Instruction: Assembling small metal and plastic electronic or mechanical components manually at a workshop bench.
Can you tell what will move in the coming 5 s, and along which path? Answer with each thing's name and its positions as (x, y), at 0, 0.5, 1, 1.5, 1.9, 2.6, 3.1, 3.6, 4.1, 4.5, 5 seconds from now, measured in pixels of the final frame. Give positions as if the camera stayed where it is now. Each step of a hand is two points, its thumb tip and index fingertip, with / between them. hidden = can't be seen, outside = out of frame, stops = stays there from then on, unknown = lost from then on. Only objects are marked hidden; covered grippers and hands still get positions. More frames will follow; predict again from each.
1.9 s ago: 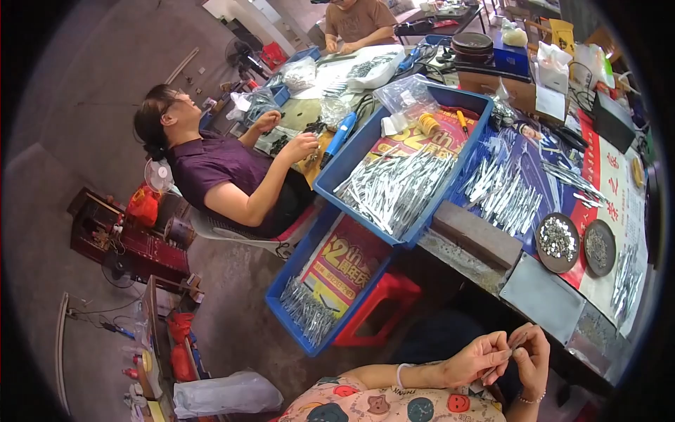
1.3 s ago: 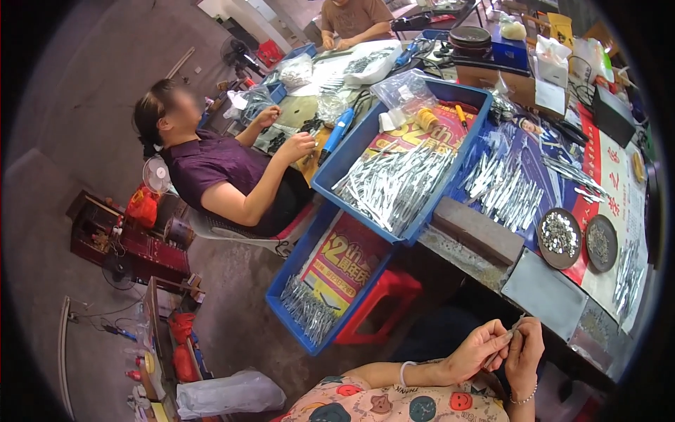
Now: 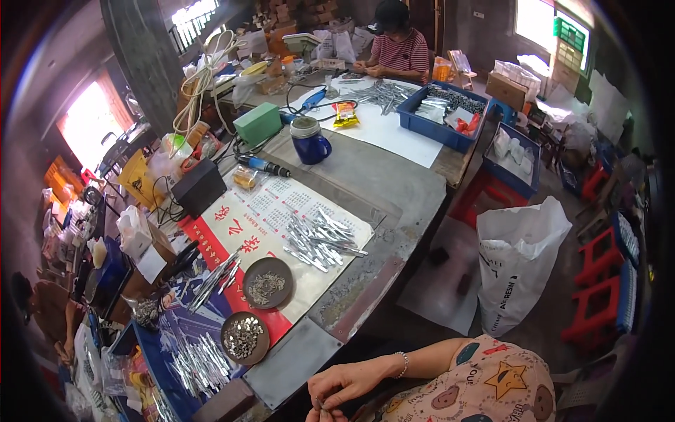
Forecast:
slim metal tool handle: (320, 405) (349, 393) (359, 393) (361, 390) (344, 401) (312, 397) (320, 399) (334, 394) (333, 394) (324, 402) (328, 406)
left hand: (326, 412)/(325, 405) (348, 397)/(347, 392) (361, 391)/(360, 391) (360, 398)/(359, 388) (341, 409)/(344, 401) (316, 401)/(315, 397) (325, 404)/(325, 398) (334, 401)/(335, 394) (332, 401)/(335, 395) (327, 405)/(326, 401) (333, 411)/(332, 407)
right hand: (328, 408)/(324, 407) (337, 386)/(349, 380) (353, 385)/(361, 379) (350, 345)/(358, 359) (297, 306)/(296, 301) (278, 333)/(275, 332) (275, 341)/(273, 339) (284, 320)/(278, 317) (285, 331)/(275, 330) (279, 339)/(277, 334) (278, 342)/(276, 337)

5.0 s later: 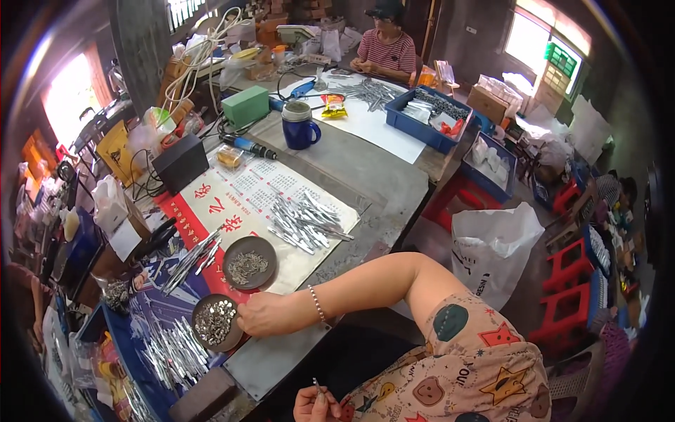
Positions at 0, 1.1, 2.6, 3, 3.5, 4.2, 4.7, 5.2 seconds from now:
slim metal tool handle: (319, 390) (319, 384) (288, 392) (293, 391) (292, 391) (297, 376) (303, 377) (297, 378)
left hand: (323, 396)/(323, 391) (325, 390)/(324, 386) (302, 397)/(300, 391) (299, 395)/(296, 389) (298, 395)/(296, 389) (300, 383)/(297, 377) (311, 386)/(298, 373) (307, 384)/(297, 376)
right hand: (258, 323)/(256, 318) (274, 310)/(267, 306) (261, 345)/(249, 340) (313, 383)/(307, 379) (310, 383)/(308, 377) (318, 368)/(313, 360) (313, 378)/(309, 371) (311, 379)/(310, 373)

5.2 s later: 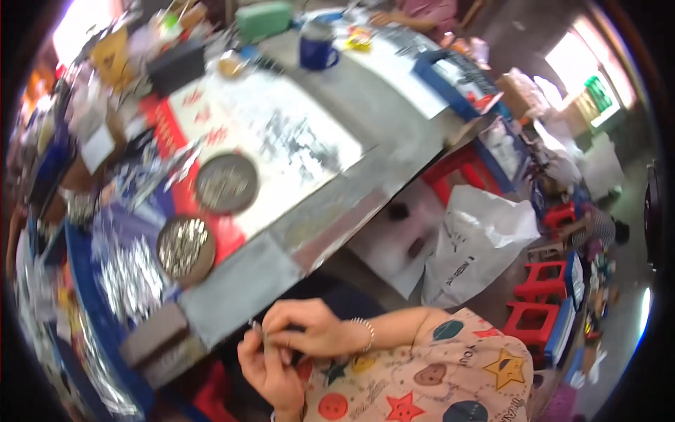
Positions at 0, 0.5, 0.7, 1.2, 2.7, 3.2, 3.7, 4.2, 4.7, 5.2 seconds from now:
slim metal tool handle: (260, 333) (262, 334) (261, 335) (275, 330) (292, 326) (258, 341) (258, 344) (261, 338) (283, 333) (285, 337)
left hand: (270, 343)/(260, 332) (271, 342)/(267, 332) (270, 343)/(265, 333) (283, 342)/(280, 335) (294, 342)/(292, 326) (266, 353)/(260, 343) (272, 355)/(259, 344) (274, 352)/(261, 338) (295, 348)/(284, 340) (292, 351)/(284, 342)
right hand: (275, 338)/(275, 331) (274, 337)/(271, 330) (272, 338)/(271, 331) (278, 338)/(281, 330) (299, 337)/(303, 326) (271, 346)/(263, 338) (271, 348)/(260, 337) (269, 345)/(269, 336) (276, 340)/(289, 335) (278, 297)/(286, 294)

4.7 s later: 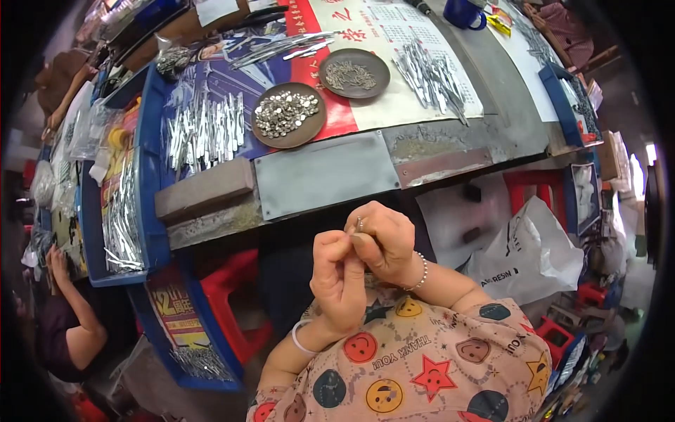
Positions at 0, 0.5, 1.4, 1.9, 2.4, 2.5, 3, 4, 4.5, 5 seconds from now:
slim metal tool handle: (356, 232) (355, 239) (330, 248) (346, 246) (347, 235) (348, 233) (353, 239) (342, 224) (182, 127) (182, 119)
small shiny metal disc: hidden (357, 245) (332, 250) hidden hidden hidden (353, 249) (338, 233) hidden hidden
left hand: (358, 255)/(353, 241) (353, 258)/(351, 244) (330, 263)/(321, 252) (344, 270)/(332, 246) (348, 256)/(339, 241) (346, 255)/(337, 241) (339, 254)/(348, 245) (327, 233)/(346, 232) (179, 140)/(177, 134) (185, 125)/(181, 121)
right hand: (351, 235)/(360, 238) (368, 194)/(374, 196) (322, 250)/(329, 241) (337, 250)/(349, 246) (341, 245)/(355, 223) (344, 240)/(358, 229) (361, 213)/(360, 234) (373, 196)/(371, 203) (381, 169)/(385, 167) (370, 183)/(378, 175)

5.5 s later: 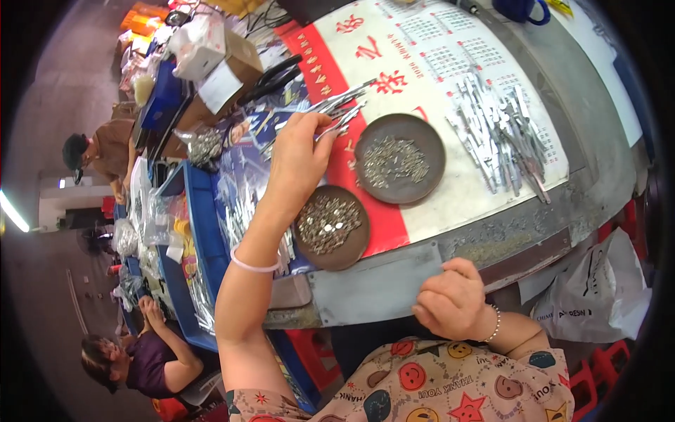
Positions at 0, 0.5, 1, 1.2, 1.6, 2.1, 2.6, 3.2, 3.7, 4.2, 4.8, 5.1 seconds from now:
slim metal tool handle: (333, 127) (346, 122) (265, 225) (361, 332) (390, 357) (382, 346) (374, 343) (376, 338) (384, 338) (386, 345) (389, 369) (378, 365)
tiny metal pin: hidden hidden hidden hidden hidden hidden (395, 125) (387, 338) (383, 350) hidden hidden hidden
left hand: (331, 136)/(326, 129) (342, 132)/(329, 132) (277, 241)/(276, 242) (354, 338)/(354, 327) (382, 363)/(393, 356) (377, 352)/(389, 346) (370, 353)/(383, 348) (368, 344)/(380, 350) (376, 346)/(386, 351) (388, 354)/(386, 357) (388, 369)/(398, 366) (378, 366)/(392, 358)
right hand: (418, 303)/(424, 299) (409, 309)/(423, 304) (424, 290)/(429, 284) (435, 211)/(432, 192) (413, 142)/(415, 135) (405, 142)/(408, 137) (394, 126)/(401, 127) (398, 335)/(390, 332) (393, 348)/(386, 346) (392, 356)/(387, 346) (389, 378)/(388, 371) (381, 363)/(377, 353)

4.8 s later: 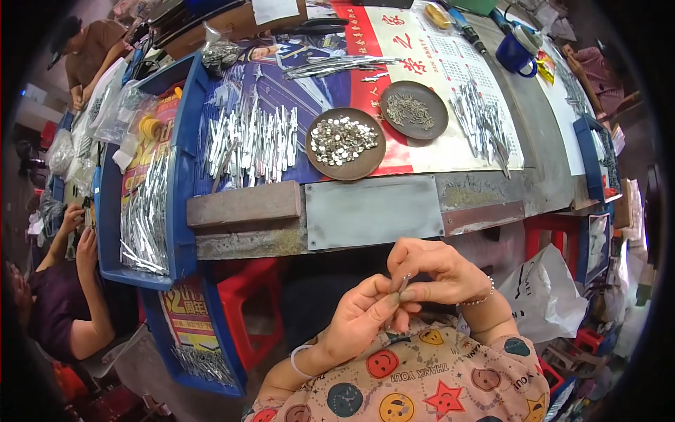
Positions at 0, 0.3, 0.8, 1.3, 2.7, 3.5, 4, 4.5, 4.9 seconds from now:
slim metal tool handle: (401, 288) (387, 285) (361, 285) (361, 276) (398, 269) (396, 284) (394, 292) (397, 293) (397, 282)
small shiny metal disc: hidden hidden hidden hidden (400, 274) (396, 290) (394, 299) (397, 299) hidden
left hand: (393, 294)/(401, 293) (379, 294)/(393, 285) (355, 298)/(366, 286) (355, 290)/(361, 278) (393, 286)/(396, 265) (387, 299)/(392, 285) (389, 308)/(388, 297) (389, 304)/(392, 293) (387, 298)/(388, 284)
right hand: (403, 297)/(401, 289) (396, 276)/(389, 267) (359, 180)/(352, 163) (356, 187)/(356, 175) (401, 273)/(405, 266) (380, 293)/(389, 290) (404, 267)/(443, 224) (400, 278)/(399, 283) (391, 288)/(395, 286)

